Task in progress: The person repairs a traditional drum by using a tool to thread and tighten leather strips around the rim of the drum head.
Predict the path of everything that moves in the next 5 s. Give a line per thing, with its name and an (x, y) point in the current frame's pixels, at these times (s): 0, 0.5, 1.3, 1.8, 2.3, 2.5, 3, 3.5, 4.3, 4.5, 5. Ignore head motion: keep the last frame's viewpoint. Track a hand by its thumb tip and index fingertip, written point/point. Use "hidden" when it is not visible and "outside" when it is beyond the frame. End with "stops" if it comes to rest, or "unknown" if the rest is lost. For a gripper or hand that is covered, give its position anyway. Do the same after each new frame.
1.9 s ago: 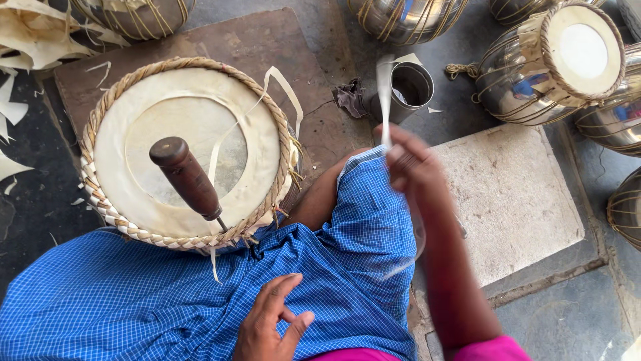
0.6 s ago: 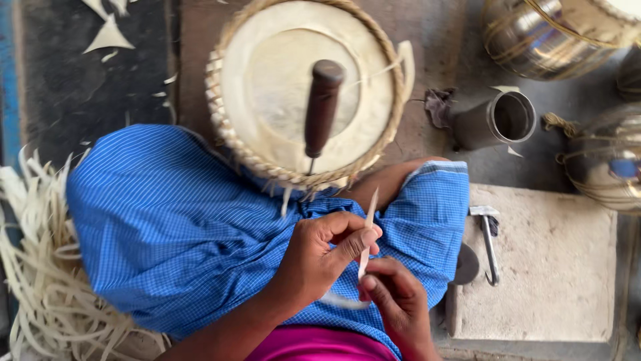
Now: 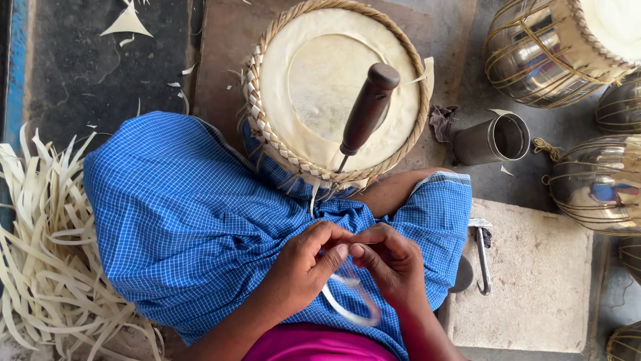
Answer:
wooden-handled awl: (366, 114) (366, 114) (366, 114) (340, 121) (344, 124) (343, 123) (355, 127) (358, 128) (344, 295) (337, 291) (342, 259)
pale leather strip: (356, 316) (328, 297) (327, 298) (335, 292) (324, 287) (324, 290) (341, 278) (323, 232) (323, 232) (323, 232) (335, 211)
left hand: (347, 249)/(350, 239) (323, 232)/(322, 231) (333, 210)/(329, 206) (322, 210)/(318, 209) (320, 209)/(315, 209) (325, 208)/(319, 206) (333, 197)/(330, 194) (320, 184)/(336, 173) (337, 191)/(355, 176) (323, 194)/(324, 169) (344, 227)/(344, 225)
right hand: (353, 248)/(354, 247) (366, 215)/(373, 221) (358, 208)/(365, 208) (326, 54)/(325, 50) (344, 56)/(341, 58) (345, 58)/(343, 63) (362, 62)/(363, 65) (375, 64)/(370, 65) (336, 310)/(312, 277) (333, 307)/(315, 282) (393, 146)/(392, 153)

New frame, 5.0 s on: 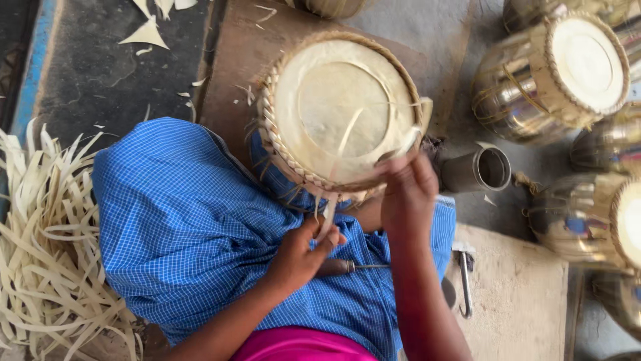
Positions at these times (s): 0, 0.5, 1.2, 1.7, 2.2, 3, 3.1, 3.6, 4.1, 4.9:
wooden-handled awl: (339, 267) (339, 267) (339, 267) (339, 267) (339, 267) (339, 267) (314, 269) (381, 193) (402, 134) (419, 179)
pale leather strip: (329, 216) (323, 223) (349, 171) (370, 161) (420, 125) (381, 118) stops
left hand: (336, 234)/(336, 232) (326, 260)/(327, 252) (319, 235)/(326, 236) (328, 212)/(333, 219) (333, 198)/(337, 200) (313, 216)/(315, 208) (285, 202)/(286, 195) (329, 194)/(334, 177) (327, 192)/(333, 178) (322, 183)/(327, 177)
right hand: (383, 157)/(381, 163) (343, 177)/(356, 160) (345, 183)/(352, 173) (354, 172)/(356, 168) (367, 160)/(367, 160) (380, 246)/(361, 232) (332, 288)/(322, 263) (394, 232)/(388, 191) (468, 126)/(463, 110) (459, 215)/(414, 190)

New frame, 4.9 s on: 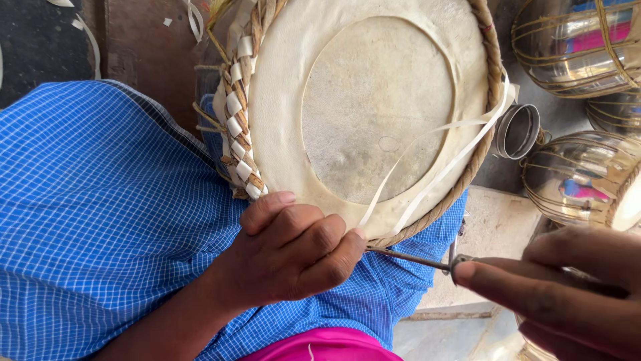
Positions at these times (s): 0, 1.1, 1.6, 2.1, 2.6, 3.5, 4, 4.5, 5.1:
wooden-handled awl: (501, 275) (491, 302) (458, 315) (402, 307) (377, 295) (365, 345) stops
pale leather strip: (411, 150) (411, 150) (411, 150) (411, 150) (411, 150) (467, 194) (482, 305) (487, 279) outside
left hand: (344, 240)/(357, 242) (348, 252)/(344, 255) (364, 255)/(348, 262) (368, 249)/(360, 241) (368, 238)/(364, 232) (399, 215)/(408, 209) (363, 223)/(383, 231) (443, 349)/(447, 320) outside
right hand: (525, 306)/(477, 267) (497, 325)/(462, 278) (438, 317)/(432, 289) (384, 314)/(394, 280) (352, 303)/(376, 243) (364, 356)/(389, 309) (536, 347)/(528, 325) (433, 338)/(442, 311) outside

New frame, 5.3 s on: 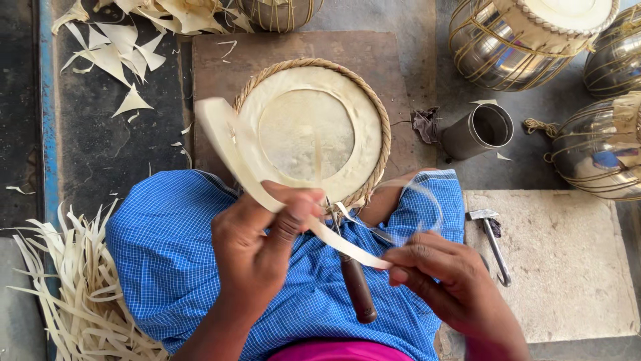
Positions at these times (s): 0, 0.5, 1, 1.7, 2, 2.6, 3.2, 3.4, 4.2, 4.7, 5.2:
wooden-handled awl: (355, 281) (355, 281) (355, 281) (351, 274) (349, 273) (350, 274) (352, 278) (367, 263) (396, 327) stops
pale leather strip: (275, 206) (270, 197) (331, 155) (298, 76) (312, 81) (317, 77) (323, 73) (323, 69) (341, 227) (348, 243) (377, 260)
left hand: (305, 206)/(316, 199) (327, 222)/(343, 217) (345, 234)/(345, 224) (314, 203)/(304, 201) (321, 204)/(317, 201) (315, 196)/(311, 189) (327, 198)/(315, 195) (326, 200)/(314, 196) (315, 209)/(315, 201) (325, 226)/(325, 213) (315, 226)/(313, 214)
right hand: (387, 274)/(382, 258) (375, 259)/(368, 247) (357, 252)/(358, 242) (339, 279)/(341, 253) (338, 273)/(329, 258) (334, 271)/(326, 258) (336, 265)/(324, 259) (361, 265)/(356, 250) (375, 256)/(379, 254) (363, 234)/(358, 229) (408, 254)/(401, 250)

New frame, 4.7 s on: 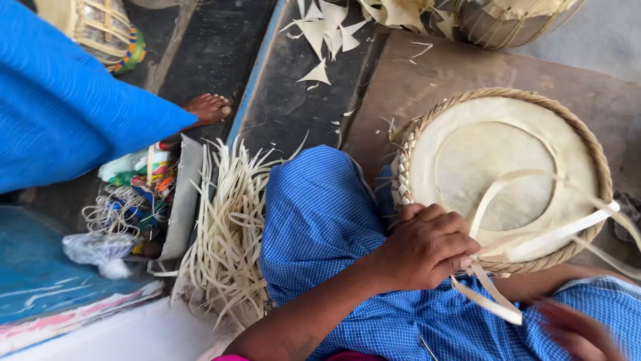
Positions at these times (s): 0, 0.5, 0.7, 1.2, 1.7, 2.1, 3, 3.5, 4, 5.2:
wooden-handled awl: (429, 350) (429, 350) (429, 350) (429, 350) (429, 350) (429, 350) outside outside outside (593, 226)
pale leather strip: (501, 301) (506, 337) (524, 337) (511, 334) (513, 328) (518, 312) (499, 308) (537, 330) stops
left hand: (467, 264)/(473, 252) (459, 259)/(464, 247) (466, 250)/(466, 240) (468, 242)/(463, 233) (459, 258)/(465, 236) (459, 262)/(460, 243) (461, 254)/(462, 245) (461, 261)/(460, 246) (471, 256)/(483, 240) (467, 257)/(468, 247)
right hand: (498, 293)/(491, 283) (541, 343)/(529, 332) outside/(581, 357) outside (492, 283)/(466, 291) (477, 278)/(476, 300) (466, 281)/(469, 307) outside outside (568, 232)/(637, 217)

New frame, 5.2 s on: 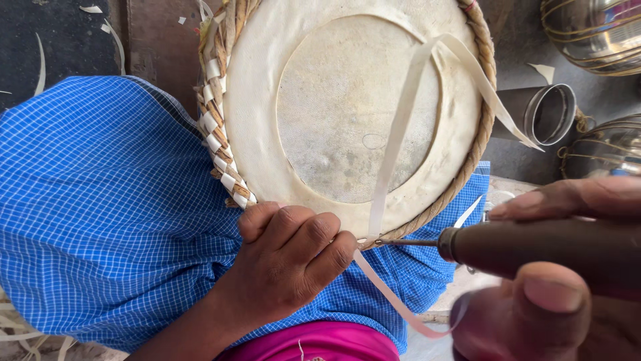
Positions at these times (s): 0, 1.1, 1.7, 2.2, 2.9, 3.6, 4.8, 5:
wooden-handled awl: (521, 248) (518, 322) (502, 320) (518, 257) (437, 311) (392, 307) (378, 336) (378, 336)
pale leather strip: (413, 80) (413, 80) (413, 80) (413, 80) (413, 80) (413, 80) (391, 298) (425, 299)
left hand: (349, 253)/(350, 243) (350, 253)/(345, 247) (347, 251)/(348, 240) (348, 250)/(348, 242) (350, 250)/(349, 242) (361, 250)/(354, 242) (350, 217)/(361, 221) (350, 236)/(341, 220)
right hand: (484, 251)/(568, 217) (515, 349)/(479, 291) (490, 342)/(461, 271) (507, 287)/(452, 232) (419, 314)/(420, 270) (382, 318)/(375, 260) (405, 336)/(382, 332) (425, 347)/(402, 338)

